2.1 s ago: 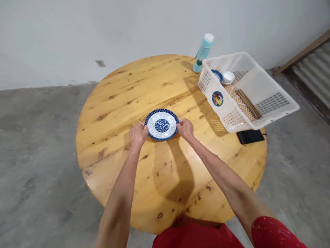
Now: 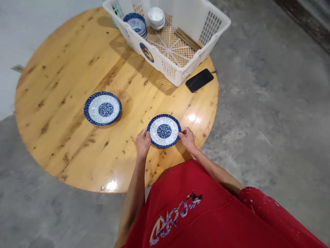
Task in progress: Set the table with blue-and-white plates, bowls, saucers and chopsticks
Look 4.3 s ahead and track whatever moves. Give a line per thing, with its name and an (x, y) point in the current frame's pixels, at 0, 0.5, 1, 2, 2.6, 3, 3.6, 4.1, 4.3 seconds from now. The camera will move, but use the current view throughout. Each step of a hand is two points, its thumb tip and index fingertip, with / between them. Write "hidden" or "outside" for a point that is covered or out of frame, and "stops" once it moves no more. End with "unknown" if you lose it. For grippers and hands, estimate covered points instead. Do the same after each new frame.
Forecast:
left hand: (148, 133)/(152, 133) (147, 135)/(150, 135) (145, 136)/(148, 138) (147, 140)/(148, 143) (148, 140)/(145, 146) (148, 139)/(145, 146) (145, 143)/(148, 143) (148, 156)/(148, 155) (150, 165)/(150, 164)
right hand: (180, 133)/(181, 133) (178, 135)/(180, 135) (176, 137)/(179, 137) (183, 132)/(183, 134) (175, 134)/(177, 136) (175, 135)/(177, 137) (183, 136)/(183, 139) (190, 141)/(189, 143) (189, 140)/(187, 142)

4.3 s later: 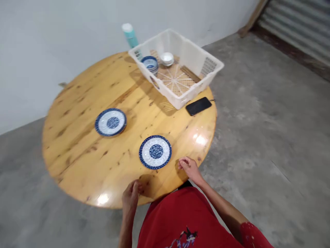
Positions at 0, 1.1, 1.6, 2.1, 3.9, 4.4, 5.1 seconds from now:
left hand: (137, 182)/(139, 181) outside outside (42, 196)/(55, 189) (101, 120)/(100, 117) (100, 120)/(97, 119) (100, 120)/(96, 119)
right hand: (180, 161)/(179, 163) outside unknown

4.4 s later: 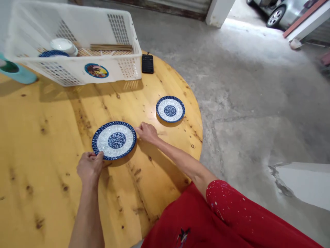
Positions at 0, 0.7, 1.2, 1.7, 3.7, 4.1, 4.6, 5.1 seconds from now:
blue-and-white plate: (114, 140) (114, 140) (114, 140) (114, 140) (118, 147) (150, 175) (140, 181) (140, 181)
left hand: (103, 152)/(97, 157) (102, 152)/(96, 157) (103, 152)/(98, 158) (103, 152)/(98, 158) (104, 167)/(98, 163) (138, 190)/(134, 187) (126, 197)/(123, 192) (127, 196)/(123, 192)
right hand: (137, 128)/(141, 132) (173, 120)/(170, 121) (172, 121)/(170, 121) (172, 123)/(170, 123) (144, 140)/(145, 142) (170, 169)/(170, 170) (160, 176)/(161, 177) (160, 176)/(160, 176)

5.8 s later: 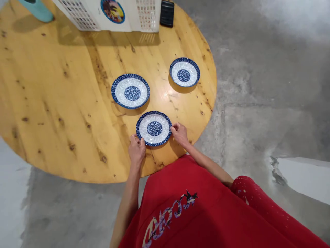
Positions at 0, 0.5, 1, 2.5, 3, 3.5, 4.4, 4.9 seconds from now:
right hand: (171, 128)/(171, 129) (190, 124)/(189, 126) (195, 129)/(193, 131) (174, 130)/(173, 134) (168, 133)/(169, 134) (174, 133)/(175, 135) (185, 147)/(183, 146) (180, 157)/(179, 155)

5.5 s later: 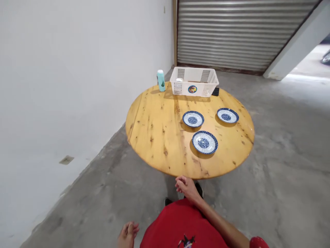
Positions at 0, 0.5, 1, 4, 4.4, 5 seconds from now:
blue-and-white plate: (193, 119) (193, 119) (193, 119) (158, 126) stops
left hand: (132, 219)/(134, 223) (140, 188)/(141, 190) (125, 158)/(125, 160) (152, 121)/(155, 121) stops
right hand: (178, 183)/(176, 183) (185, 151)/(186, 152) unknown

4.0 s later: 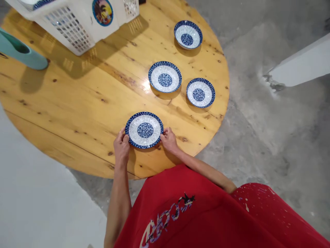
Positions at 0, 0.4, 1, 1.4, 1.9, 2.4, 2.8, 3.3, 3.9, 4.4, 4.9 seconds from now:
left hand: (128, 135)/(127, 128) (129, 137)/(127, 129) (130, 138)/(128, 131) (128, 141)/(129, 137) (123, 146)/(126, 143) (130, 143)/(134, 142) (128, 141)/(132, 141) (119, 146)/(123, 145) (107, 158)/(111, 154) (95, 186)/(98, 182) (110, 164)/(113, 160)

